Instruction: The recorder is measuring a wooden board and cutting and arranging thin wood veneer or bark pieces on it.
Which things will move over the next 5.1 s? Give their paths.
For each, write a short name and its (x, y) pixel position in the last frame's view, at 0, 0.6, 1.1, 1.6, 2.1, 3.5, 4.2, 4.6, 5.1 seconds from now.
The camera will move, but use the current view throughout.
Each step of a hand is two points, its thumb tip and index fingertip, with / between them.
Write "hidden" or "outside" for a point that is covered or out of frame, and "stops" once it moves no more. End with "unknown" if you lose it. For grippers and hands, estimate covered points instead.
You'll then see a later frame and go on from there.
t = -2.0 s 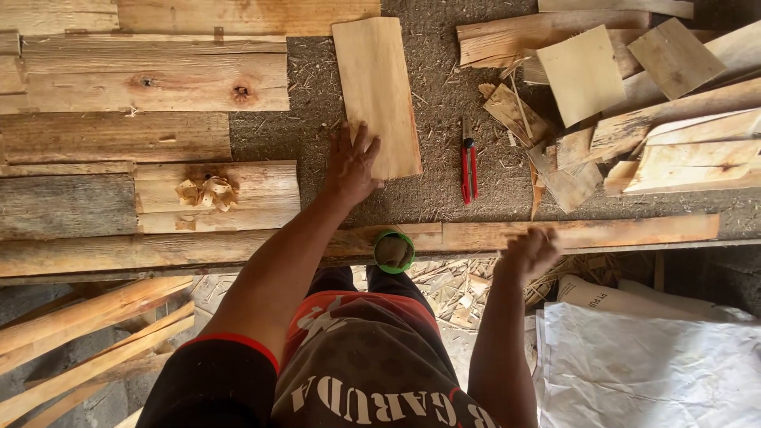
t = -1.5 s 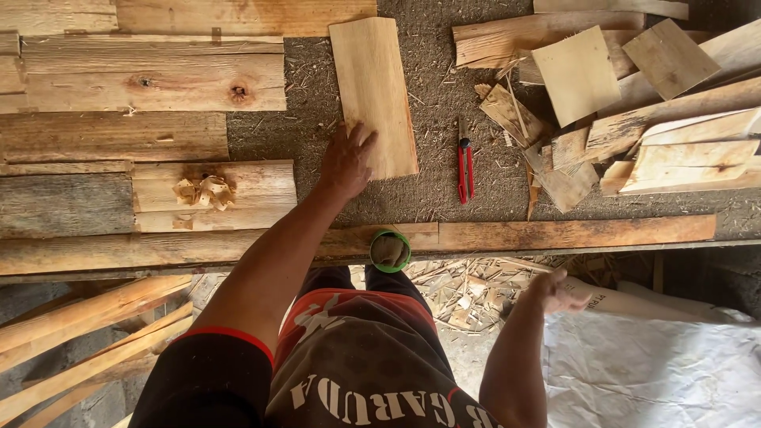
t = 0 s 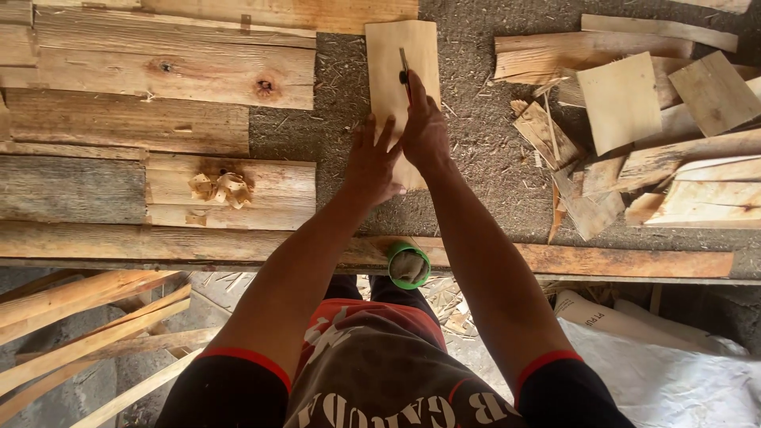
pale rectangular wood veneer sheet: (402, 105) (404, 105) (411, 104) (413, 108) (410, 109) (411, 109) (413, 110) stops
red utility knife: (408, 86) (396, 57) (401, 84) (409, 153) (436, 97) (429, 142) (445, 149) (445, 196) (456, 204)
left hand: (403, 192)/(407, 133) (398, 186)/(408, 132) (402, 194)/(395, 131) (403, 194)/(388, 125) (400, 154)/(417, 126) (398, 185)/(409, 125) (399, 173)/(422, 132) (394, 176)/(423, 131) (403, 194)/(412, 133)
right hand: (418, 113)/(413, 71) (412, 98)/(403, 44) (413, 110)/(405, 74) (421, 174)/(412, 141) (445, 111)/(441, 78) (442, 163)/(433, 133) (454, 162)/(450, 138) (453, 210)/(445, 187) (462, 217)/(454, 190)

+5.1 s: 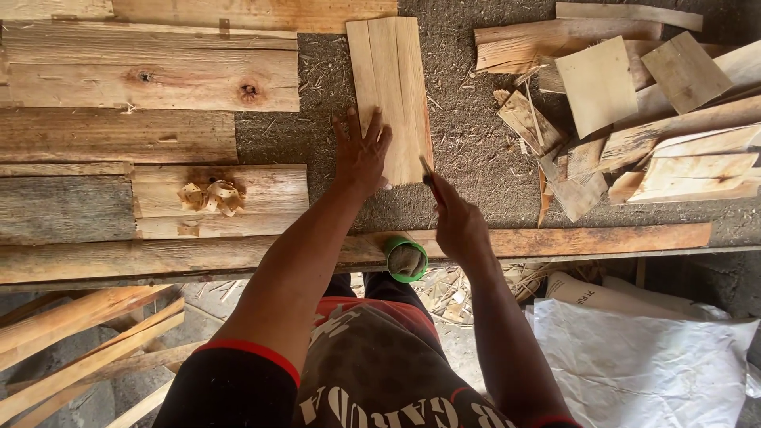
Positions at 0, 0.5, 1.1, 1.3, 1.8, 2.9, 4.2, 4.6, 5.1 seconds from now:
pale rectangular wood veneer sheet: (390, 101) (389, 101) (390, 99) (390, 100) (393, 98) (434, 91) (403, 79) (401, 81) (388, 72)
red utility knife: (434, 189) (397, 122) (418, 204) (438, 208) (495, 167) stops
left hand: (382, 185)/(386, 123) (385, 189)/(382, 127) (384, 186)/(381, 126) (384, 189)/(381, 125) (394, 186)/(382, 118) (293, 111)/(291, 90) (290, 118)/(307, 78) (292, 118)/(308, 79) (294, 109)/(308, 70)
right hand: (440, 201)/(430, 174) (410, 142)/(402, 111) (426, 213)/(414, 193) (455, 222)/(447, 200) (502, 178)/(517, 172) (524, 89)/(519, 97) (462, 37)/(462, 45) (451, 49)/(470, 40) (374, 70)/(396, 29)

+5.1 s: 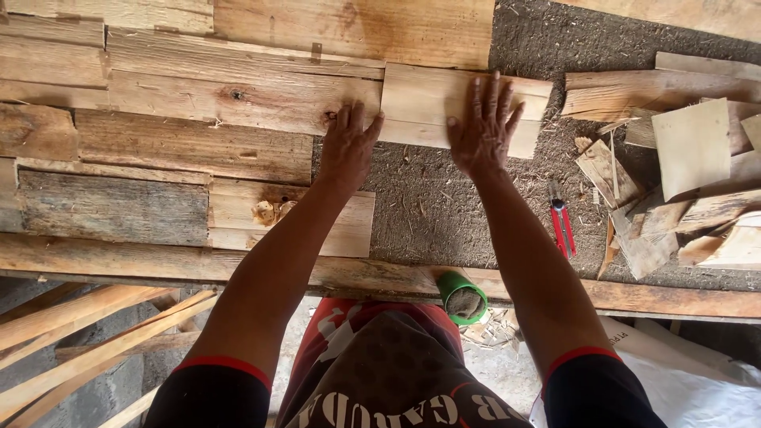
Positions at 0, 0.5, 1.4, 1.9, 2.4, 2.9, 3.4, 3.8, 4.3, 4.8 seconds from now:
pale rectangular wood veneer sheet: (461, 112) (458, 114) (457, 113) (454, 114) (457, 104) (454, 104) (465, 95) stops
left hand: (361, 137)/(386, 106) (355, 140)/(381, 119) (345, 119)/(382, 108) (351, 122)/(385, 110) (359, 115)/(384, 104) (354, 124)/(382, 103) (277, 151)/(281, 148) (283, 227)/(277, 225) (293, 208)/(298, 197) (292, 196)/(295, 194)
right hand: (451, 113)/(480, 74) (447, 115)/(474, 77) (450, 115)/(473, 77) (450, 113)/(478, 77) (461, 130)/(482, 90) (539, 234)/(565, 219) (551, 259)/(576, 244) (531, 254)/(552, 234) (521, 255)/(541, 237) (522, 264)/(543, 244)

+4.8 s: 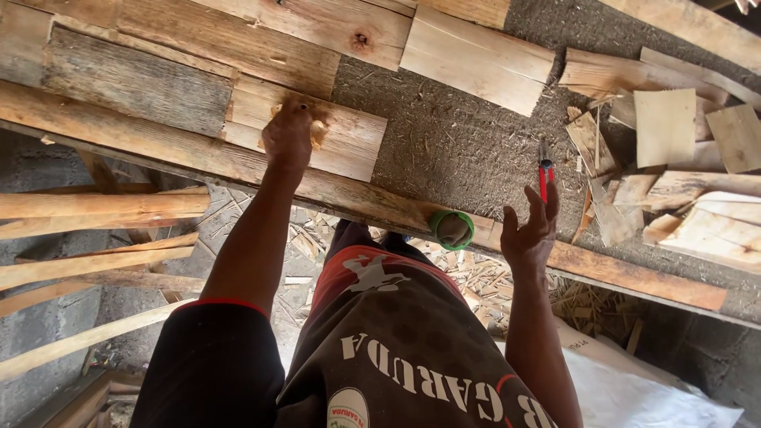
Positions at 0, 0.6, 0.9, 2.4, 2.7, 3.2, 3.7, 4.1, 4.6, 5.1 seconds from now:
small strip of brown paper tape: hidden (295, 115) (292, 116) (448, 259) (446, 243) (448, 246) (456, 251) (451, 247) (447, 240) (441, 240)
left hand: (304, 122)/(307, 121) (302, 116)/(294, 107) (293, 108)/(290, 106) (444, 260)/(446, 255) (438, 240)/(434, 228) (448, 236)/(418, 216) (443, 237)/(425, 223) (444, 238)/(438, 220) (439, 241)/(434, 220) (435, 241)/(436, 226)
right hand: (508, 209)/(528, 189) (501, 208)/(521, 190) (490, 202)/(512, 186) (456, 258)/(456, 259) (458, 247)/(466, 244) (452, 250)/(469, 246) (465, 261)/(480, 253) (459, 250)/(478, 240) (462, 245)/(477, 237) (447, 237)/(458, 231)

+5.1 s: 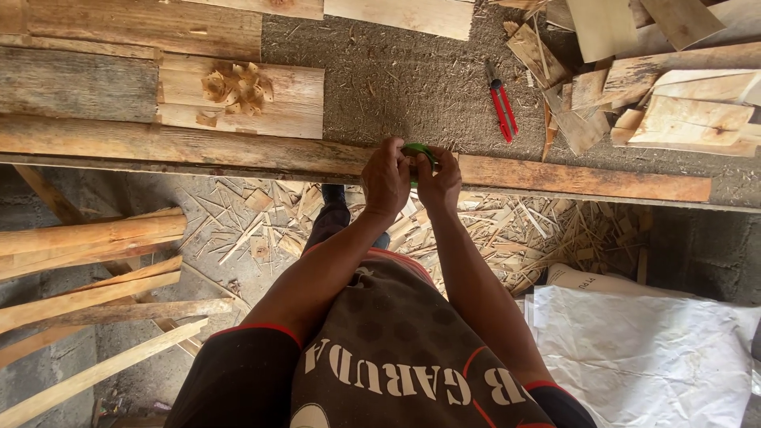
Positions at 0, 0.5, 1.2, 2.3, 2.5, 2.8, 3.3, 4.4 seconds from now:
pale rectangular wood veneer sheet: (398, 14) (398, 14) (398, 14) (411, 2) stops
small strip of brown paper tape: (411, 159) (398, 153) (405, 95) hidden hidden hidden hidden hidden
left hand: (405, 159)/(400, 141) (390, 153)/(384, 141) (402, 95)/(398, 94) (337, 6)/outside outside outside outside outside
right hand: (418, 157)/(428, 151) (434, 155)/(434, 149) (411, 90)/(412, 89) (452, 28)/outside (452, 30)/outside (452, 31)/outside (469, 24)/outside (468, 26)/outside

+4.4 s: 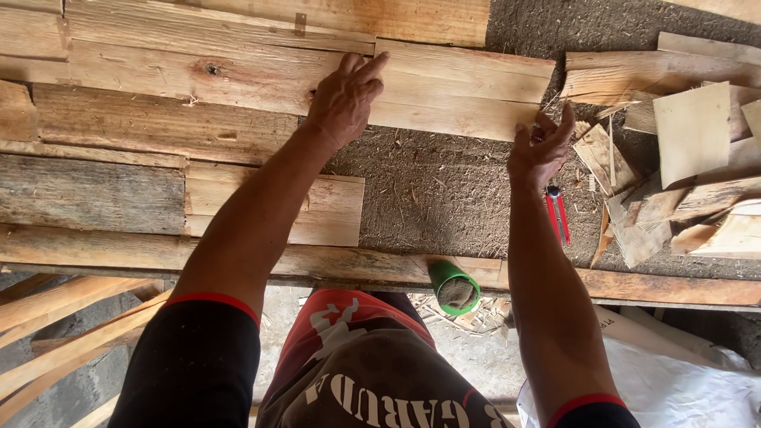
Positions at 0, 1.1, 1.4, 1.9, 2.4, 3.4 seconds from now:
left hand: (358, 88)/(375, 89) (401, 87)/(410, 74) (411, 76)/(420, 79) (417, 77)/(441, 50) (425, 83)/(456, 46) (433, 80)/(458, 47)
right hand: (522, 126)/(569, 102) (513, 133)/(560, 108) (512, 131)/(558, 108) (515, 132)/(561, 108) (521, 136)/(562, 105) (474, 48)/(475, 56)

